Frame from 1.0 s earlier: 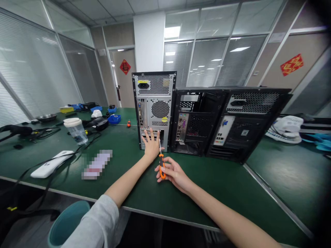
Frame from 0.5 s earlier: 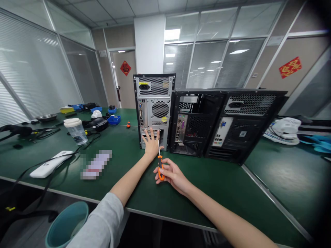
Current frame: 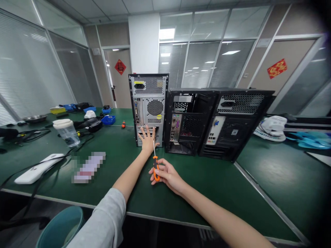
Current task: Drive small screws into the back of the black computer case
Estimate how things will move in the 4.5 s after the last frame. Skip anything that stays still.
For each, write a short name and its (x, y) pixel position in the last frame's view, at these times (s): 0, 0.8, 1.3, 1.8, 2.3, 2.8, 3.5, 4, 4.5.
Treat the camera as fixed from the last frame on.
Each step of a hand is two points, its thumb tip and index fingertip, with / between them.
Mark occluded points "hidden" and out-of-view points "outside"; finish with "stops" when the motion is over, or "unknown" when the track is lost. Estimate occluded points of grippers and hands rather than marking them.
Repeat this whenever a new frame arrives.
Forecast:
orange-handled screwdriver: (156, 165) (159, 161) (167, 153) (159, 137) (163, 137) (165, 137) (166, 137) stops
left hand: (160, 142)/(155, 127) (160, 136)/(154, 122) (159, 134)/(154, 121) (157, 131)/(154, 121) (159, 133)/(154, 120) (159, 134)/(154, 121) (153, 142)/(153, 136) (169, 172)/(169, 167) (150, 171)/(152, 169)
right hand: (155, 170)/(158, 166) (159, 167)/(160, 163) (161, 155)/(157, 153) (165, 137)/(160, 132) (168, 134)/(163, 130) (171, 135)/(166, 132) (172, 136)/(168, 134) (173, 137)/(167, 134) (174, 139)/(167, 135)

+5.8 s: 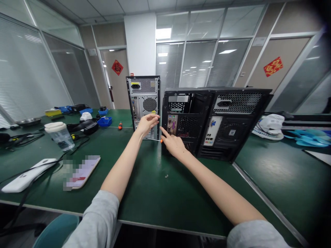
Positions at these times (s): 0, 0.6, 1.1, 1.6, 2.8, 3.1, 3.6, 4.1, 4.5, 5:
orange-handled screwdriver: (161, 141) (169, 145) (177, 126) (175, 126) (179, 126) (180, 125) (177, 125) (171, 132) stops
small screw: (159, 116) (162, 117) (161, 117) (161, 118) (165, 117) (162, 113) (167, 108) (163, 110) (165, 108) (166, 108)
left hand: (158, 118)/(157, 118) (161, 117)/(160, 116) (159, 117)/(159, 117) (159, 117)/(159, 117) (164, 116)/(165, 116) (163, 114)/(162, 109) (166, 117)/(166, 107) (170, 122)/(165, 109) stops
right hand: (167, 140)/(163, 139) (171, 147)/(172, 145) (180, 131)/(180, 129) (180, 130)/(180, 128) (182, 130)/(185, 130) (183, 129)/(185, 129) (178, 129)/(178, 129) (168, 127)/(168, 132) (167, 124)/(166, 129) (167, 123)/(166, 128)

